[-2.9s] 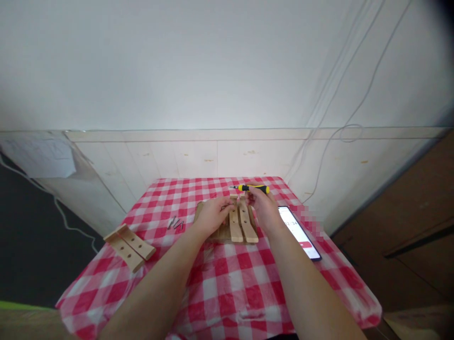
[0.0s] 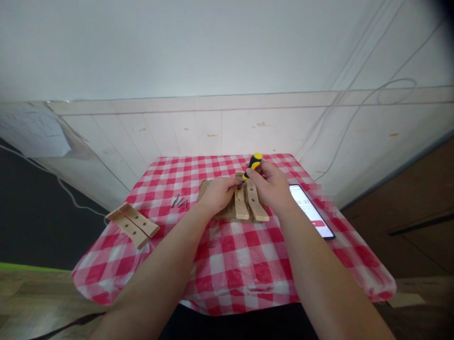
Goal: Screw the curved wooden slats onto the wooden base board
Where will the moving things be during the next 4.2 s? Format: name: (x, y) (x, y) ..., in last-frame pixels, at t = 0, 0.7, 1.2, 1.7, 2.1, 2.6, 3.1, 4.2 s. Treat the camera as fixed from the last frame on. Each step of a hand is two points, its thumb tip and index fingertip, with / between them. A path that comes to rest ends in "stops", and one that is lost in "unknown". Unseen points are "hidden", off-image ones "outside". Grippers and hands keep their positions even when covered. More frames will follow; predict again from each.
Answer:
right hand: (248, 170)/(249, 175) (247, 169)/(248, 173) (247, 168)/(246, 170) (246, 169)/(246, 169) (247, 169)/(246, 163) (249, 169)/(258, 144) (249, 170)/(252, 151) (241, 175)/(241, 161)

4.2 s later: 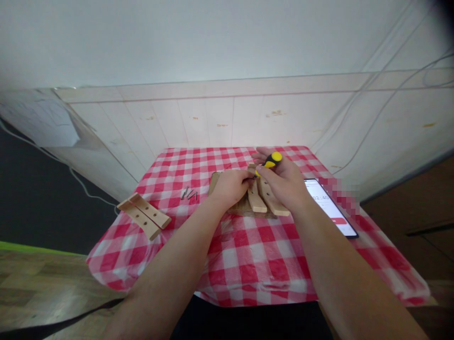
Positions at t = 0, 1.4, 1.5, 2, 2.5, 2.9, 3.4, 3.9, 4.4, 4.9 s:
yellow and black screwdriver: (268, 164) (263, 158) (263, 158) (268, 158) (269, 163) (267, 162) (265, 160) (262, 157) (268, 160) (262, 158)
right hand: (256, 166)/(256, 150) (258, 169)/(258, 159) (257, 169)/(259, 162) (260, 164)/(263, 151) (260, 167)/(261, 154) (255, 167)/(263, 163) (259, 169)/(258, 165) (257, 166)/(258, 156) (257, 163)/(260, 161) (257, 165)/(260, 160)

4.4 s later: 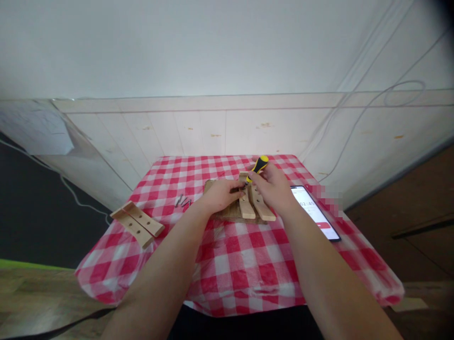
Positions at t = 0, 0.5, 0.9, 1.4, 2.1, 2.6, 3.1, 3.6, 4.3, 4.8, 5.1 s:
right hand: (247, 172)/(250, 170) (246, 174)/(249, 169) (246, 173)/(249, 172) (249, 175)/(258, 147) (255, 168)/(261, 154) (256, 168)/(263, 159) (256, 167)/(257, 158) (249, 172)/(254, 161) (248, 174)/(249, 169) (247, 178)/(247, 172) (245, 176)/(251, 175)

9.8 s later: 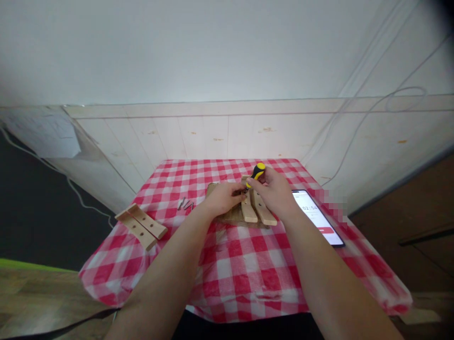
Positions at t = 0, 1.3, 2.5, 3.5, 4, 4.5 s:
yellow and black screwdriver: (255, 174) (253, 173) (258, 172) (247, 186) (238, 196) (240, 192)
left hand: (245, 197)/(248, 197) (245, 197)/(249, 195) (247, 201)/(248, 197) (202, 186)/(202, 193) (187, 196)/(189, 198) unknown
right hand: (248, 179)/(253, 178) (247, 180)/(249, 178) (250, 176)/(255, 176) (241, 190)/(238, 184) (235, 205)/(229, 192) (237, 201)/(231, 189)

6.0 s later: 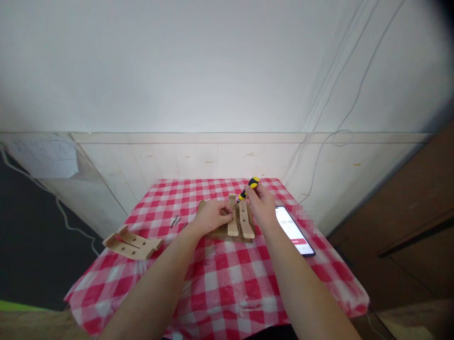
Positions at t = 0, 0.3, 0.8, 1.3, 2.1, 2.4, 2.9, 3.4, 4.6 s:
yellow and black screwdriver: (248, 190) (246, 192) (242, 195) (241, 195) (236, 197) (236, 197) (234, 195) (237, 195) (241, 197)
left hand: (230, 217)/(232, 216) (231, 218)/(233, 216) (232, 219)/(232, 219) (232, 219)/(232, 219) (232, 219)/(233, 220) (232, 219)/(232, 220) (231, 219)/(233, 220) (232, 219)/(234, 218) (224, 222)/(228, 227)
right hand: (246, 185)/(246, 192) (243, 189)/(244, 195) (238, 193)/(240, 199) (236, 195)/(240, 200) (233, 201)/(232, 201) (230, 202)/(233, 199) (231, 202)/(231, 199) (231, 201)/(234, 198) (229, 202)/(237, 196)

